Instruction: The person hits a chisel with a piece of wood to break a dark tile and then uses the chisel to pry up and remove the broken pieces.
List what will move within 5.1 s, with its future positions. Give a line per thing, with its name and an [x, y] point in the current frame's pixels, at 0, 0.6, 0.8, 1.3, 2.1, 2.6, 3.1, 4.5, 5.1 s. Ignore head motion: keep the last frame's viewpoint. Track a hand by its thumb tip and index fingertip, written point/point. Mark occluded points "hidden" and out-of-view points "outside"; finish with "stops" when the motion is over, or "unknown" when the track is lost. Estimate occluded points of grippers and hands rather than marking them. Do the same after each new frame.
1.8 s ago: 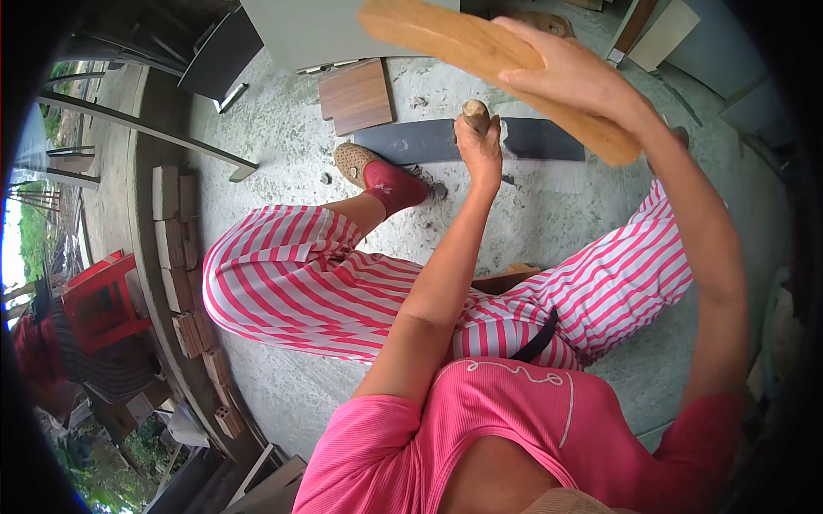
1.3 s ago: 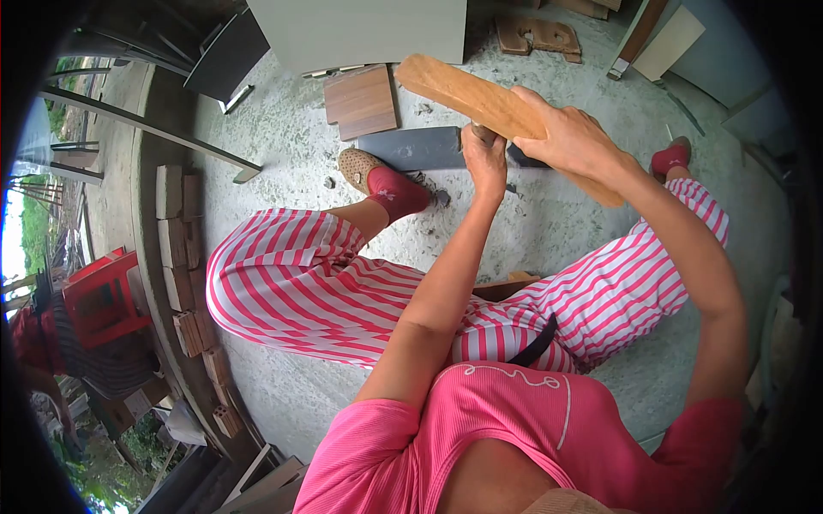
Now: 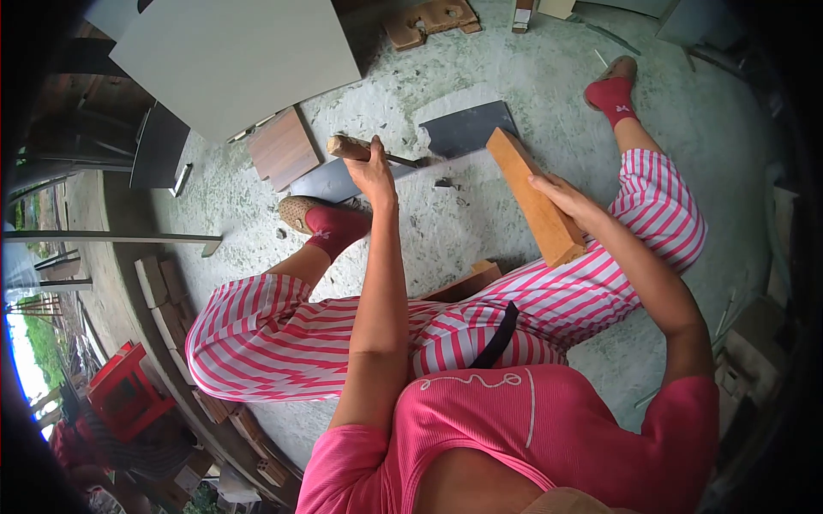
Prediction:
long wooden block: [532, 195] [533, 194] [534, 195] [514, 204] [511, 207] [501, 203] [487, 203] [219, 117] [324, 96]
wooden-handled chisel: [368, 153] [375, 150] [373, 149] [367, 152] [393, 125] [380, 154] [374, 157] [365, 153] [361, 154]
left hand: [376, 139]/[363, 141] [386, 138]/[373, 139] [383, 139]/[369, 141] [379, 140]/[367, 145] [412, 125]/[402, 119] [397, 149]/[386, 147] [383, 143]/[368, 150] [379, 145]/[364, 154] [373, 144]/[358, 148]
right hand: [530, 179]/[529, 184] [533, 176]/[532, 180] [534, 177]/[526, 190] [523, 186]/[505, 202] [519, 191]/[504, 202] [508, 185]/[495, 192] [487, 187]/[480, 188] [176, 157]/[179, 73] [332, 123]/[330, 61]

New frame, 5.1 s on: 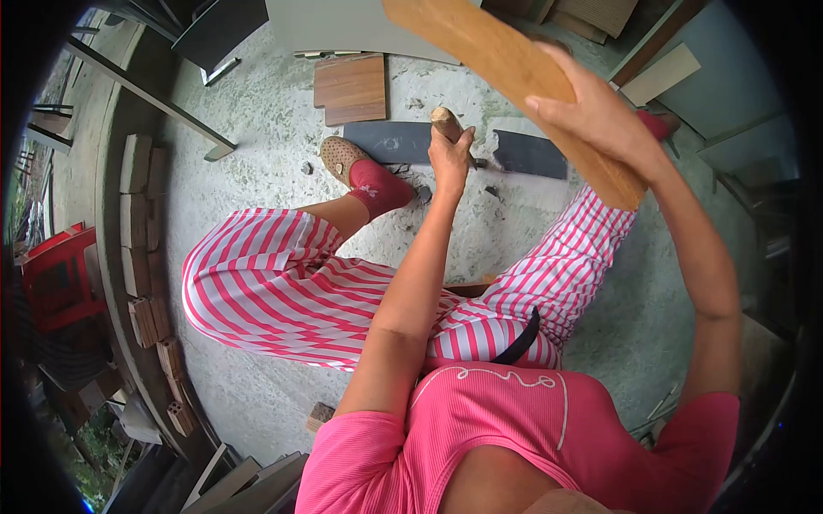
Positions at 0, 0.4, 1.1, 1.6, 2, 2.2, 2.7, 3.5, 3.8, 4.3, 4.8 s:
long wooden block: [527, 80] [483, 77] [553, 114] [543, 120] [520, 80] [498, 144] [548, 97] [556, 118] [556, 122] [565, 108] [498, 111]
wooden-handled chisel: [454, 132] [463, 128] [461, 130] [465, 137] [470, 139] [464, 152] [437, 143] [445, 128] [452, 133] [458, 137] [463, 136]
left hand: [472, 130]/[452, 126] [481, 134]/[463, 126] [479, 129]/[457, 121] [485, 137]/[464, 127] [489, 143]/[469, 133] [483, 145]/[468, 133] [446, 132]/[430, 135] [464, 124]/[441, 118] [472, 127]/[447, 122] [477, 131]/[455, 129] [483, 132]/[464, 126]
right hand: [535, 107]/[538, 56] [508, 130]/[507, 74] [565, 141]/[575, 109] [557, 150]/[565, 109] [534, 131]/[541, 68] [515, 177]/[510, 129] [540, 102]/[543, 49] [562, 138]/[565, 104] [562, 146]/[568, 113] [566, 123]/[569, 74] [517, 146]/[512, 89]

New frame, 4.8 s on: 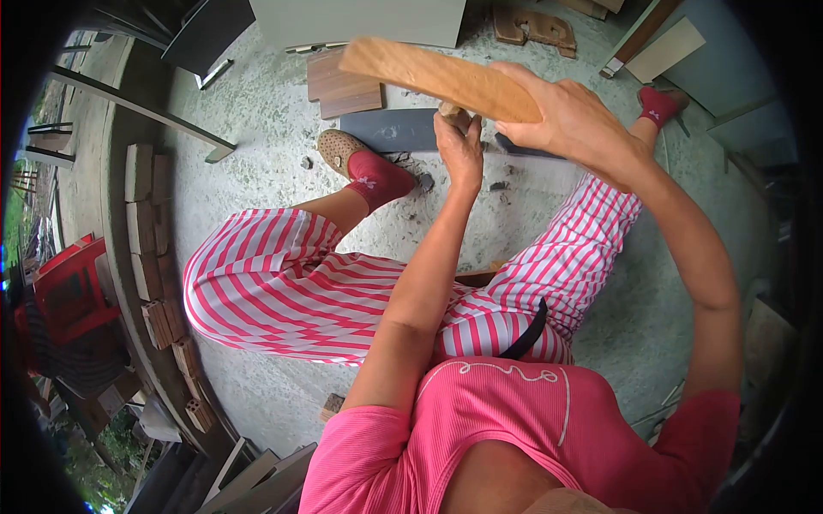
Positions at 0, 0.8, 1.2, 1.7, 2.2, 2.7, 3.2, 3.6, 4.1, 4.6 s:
long wooden block: [486, 93] [485, 108] [464, 111] [440, 116] [413, 99] [407, 119] [423, 123] [542, 98] [561, 142] [505, 85]
wooden-handled chisel: [458, 121] [455, 124] [440, 129] [431, 138] [424, 136] [407, 139] [413, 144] [432, 106] [456, 126] [476, 128]
left hand: [479, 116]/[458, 111] [474, 119]/[452, 103] [462, 119]/[438, 106] [447, 126]/[425, 112] [443, 129]/[427, 123] [437, 129]/[421, 120] [433, 129]/[421, 129] [450, 101]/[433, 102] [475, 122]/[454, 119] [493, 133]/[478, 119]
right hand: [508, 129]/[500, 68] [497, 134]/[491, 88] [472, 135]/[463, 86] [452, 143]/[436, 97] [431, 133]/[414, 82] [429, 154]/[420, 109] [445, 149]/[429, 101] [540, 117]/[551, 83] [570, 148]/[568, 129] [531, 148]/[540, 87]

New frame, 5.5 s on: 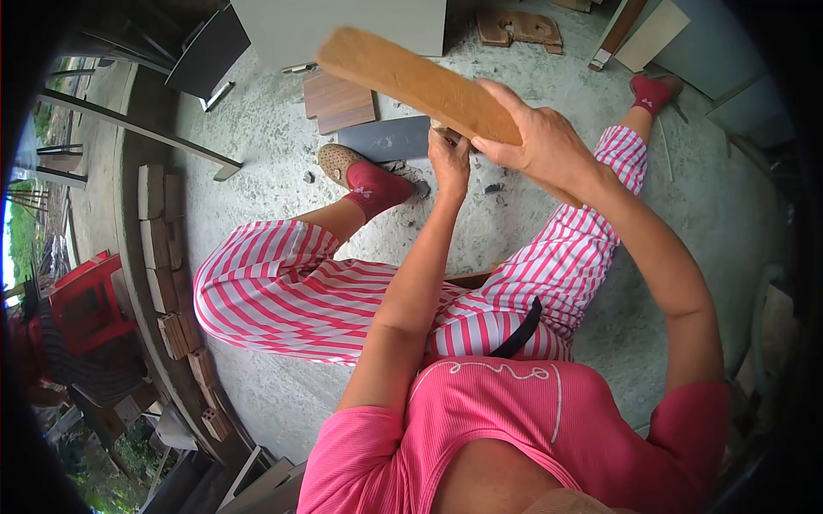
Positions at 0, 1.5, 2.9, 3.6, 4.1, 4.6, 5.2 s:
long wooden block: [453, 100] [557, 122] [555, 116] [472, 61] [464, 101] [464, 96] [468, 127]
wooden-handled chisel: [450, 134] [418, 142] [458, 132] [460, 131] [459, 134] [459, 134] [448, 131]
left hand: [466, 133]/[453, 119] [419, 127]/[407, 132] [478, 126]/[461, 130] [475, 127]/[462, 125] [480, 127]/[464, 118] [479, 127]/[464, 120] [473, 130]/[460, 120]
right hand: [485, 149]/[485, 91] [578, 120]/[552, 126] [582, 144]/[532, 134] [523, 131]/[510, 52] [515, 143]/[494, 82] [513, 146]/[494, 82] [509, 166]/[490, 116]

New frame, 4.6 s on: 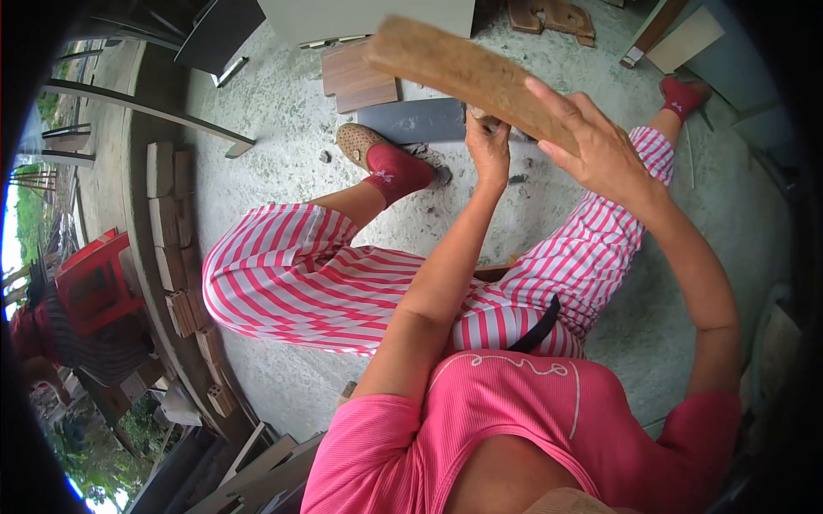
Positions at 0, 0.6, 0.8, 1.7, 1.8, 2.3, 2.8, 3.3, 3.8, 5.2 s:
long wooden block: [502, 87] [500, 118] [515, 115] [593, 155] [591, 155] [573, 137] [497, 108] [482, 104] [468, 109] [506, 104]
wooden-handled chisel: [487, 122] [475, 119] [471, 118] [448, 118] [450, 120] [456, 123] [460, 130] [458, 130] [451, 135] [450, 143]
left hand: [508, 117]/[492, 109] [502, 120]/[488, 108] [490, 114]/[476, 109] [456, 106]/[437, 105] [460, 109]/[439, 108] [468, 113]/[450, 115] [476, 114]/[451, 112] [472, 113]/[448, 110] [464, 116]/[437, 111] [447, 131]/[440, 135]
right hand: [549, 144]/[535, 76] [541, 163]/[524, 108] [535, 149]/[534, 99] [603, 170]/[598, 149] [600, 170]/[596, 149] [585, 157]/[589, 124] [499, 133]/[460, 79] [502, 127]/[454, 92] [480, 136]/[437, 93] [527, 138]/[515, 84]

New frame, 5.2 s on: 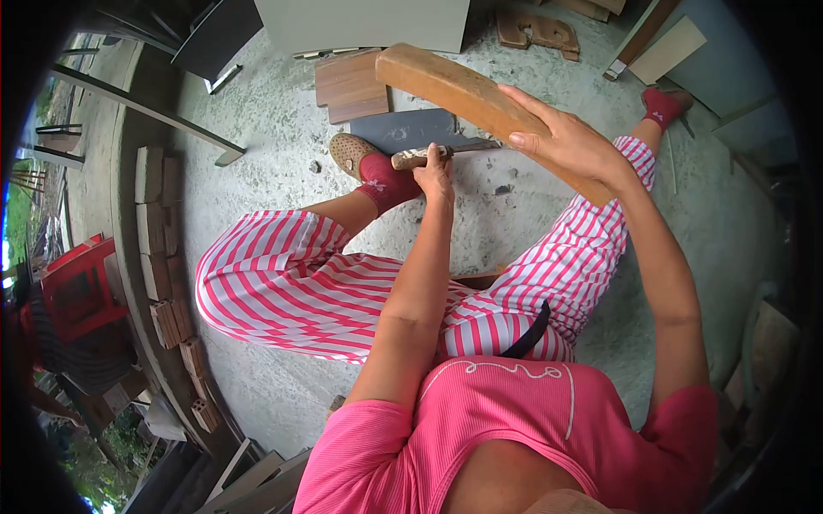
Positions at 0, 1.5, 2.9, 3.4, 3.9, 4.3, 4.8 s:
long wooden block: [495, 113] [591, 173] [594, 193] [595, 197] [667, 204] [596, 192] [622, 202]
wooden-handled chisel: [437, 154] [544, 117] [546, 141] stops
left hand: [435, 143]/[427, 147] [548, 131]/[552, 122] [566, 155]/[568, 139] stops
right hand: [515, 145]/[503, 95] [608, 179]/[580, 173] [609, 198]/[585, 201] [608, 202]/[586, 203] [667, 211]/[652, 202] [596, 201]/[602, 189] [628, 212]/[615, 208]

